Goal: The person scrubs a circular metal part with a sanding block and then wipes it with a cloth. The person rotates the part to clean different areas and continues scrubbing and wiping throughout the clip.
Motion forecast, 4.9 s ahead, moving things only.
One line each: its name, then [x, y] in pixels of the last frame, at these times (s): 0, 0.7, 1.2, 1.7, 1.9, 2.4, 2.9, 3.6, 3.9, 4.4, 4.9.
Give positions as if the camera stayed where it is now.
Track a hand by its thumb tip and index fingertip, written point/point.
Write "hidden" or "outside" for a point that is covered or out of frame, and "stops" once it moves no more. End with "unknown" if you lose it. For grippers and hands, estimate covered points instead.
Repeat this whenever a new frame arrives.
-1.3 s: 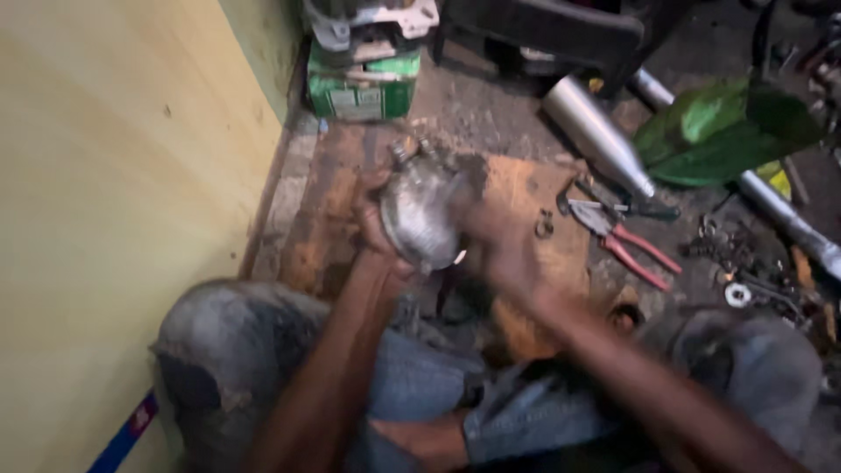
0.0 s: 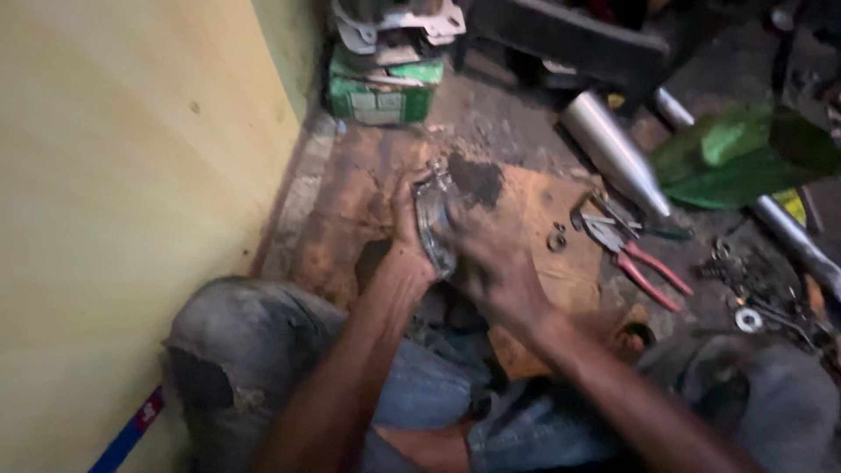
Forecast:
round silver metal cover: [436, 221] [427, 218] [431, 234] [421, 214] [438, 239] [404, 211] [392, 214] [401, 210] [419, 217] [435, 242] [442, 250]
small blue-grey sanding piece: [453, 213] [441, 252] [443, 253] [445, 254] [451, 247] [467, 229] [483, 211] [468, 198] [482, 189] [448, 200] [438, 207]
left hand: [424, 164]/[443, 173] [405, 168]/[430, 177] [416, 174]/[444, 188] [397, 164]/[424, 175] [419, 184]/[443, 196] [361, 177]/[398, 171] [322, 205]/[371, 170] [332, 211]/[393, 170] [351, 187]/[424, 192] [437, 168]/[467, 186] [456, 182]/[481, 210]
right hand: [465, 255]/[440, 227] [470, 281]/[439, 242] [455, 254]/[428, 224] [465, 268]/[426, 235] [460, 256]/[430, 222] [473, 255]/[453, 240] [485, 265]/[471, 212] [484, 238]/[464, 199] [505, 231]/[478, 201] [456, 221]/[455, 194] [461, 252]/[435, 223]

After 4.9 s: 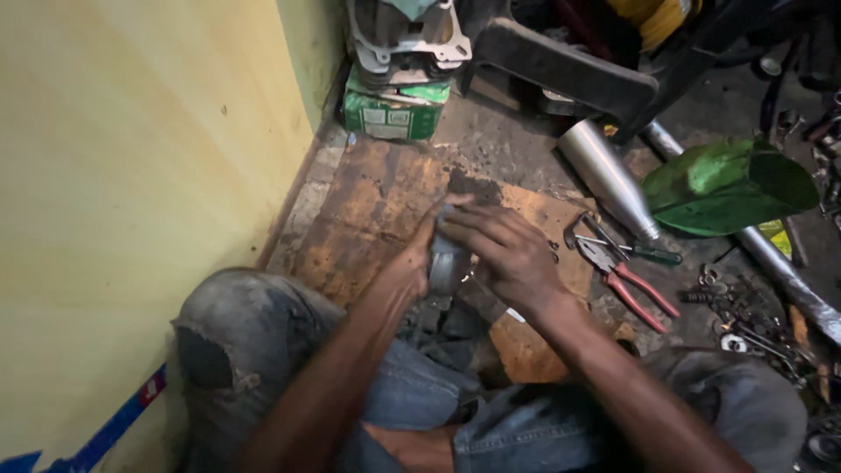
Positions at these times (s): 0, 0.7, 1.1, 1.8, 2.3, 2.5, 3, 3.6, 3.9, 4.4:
round silver metal cover: [445, 256] [466, 250] [455, 251] [451, 252] [463, 248] [461, 252] [461, 250] [458, 250] [465, 244] [461, 250]
small blue-grey sanding piece: [445, 214] [483, 219] hidden hidden [492, 196] [501, 214] [486, 219] [518, 215] [504, 194] [495, 211]
left hand: [463, 193]/[485, 221] [485, 268]/[483, 252] [467, 280]/[462, 245] [456, 275]/[458, 256] [464, 274]/[467, 245] [463, 278]/[471, 245] [461, 276]/[459, 237] [463, 269]/[463, 246] [469, 268]/[466, 230] [462, 274]/[467, 246]
right hand: [464, 258]/[441, 229] [486, 218]/[483, 205] [518, 199]/[511, 179] [498, 265]/[484, 223] [514, 256]/[500, 206] [503, 243]/[496, 207] [533, 231]/[516, 189] [516, 240]/[499, 205] [526, 232]/[507, 195] [515, 239]/[507, 224]

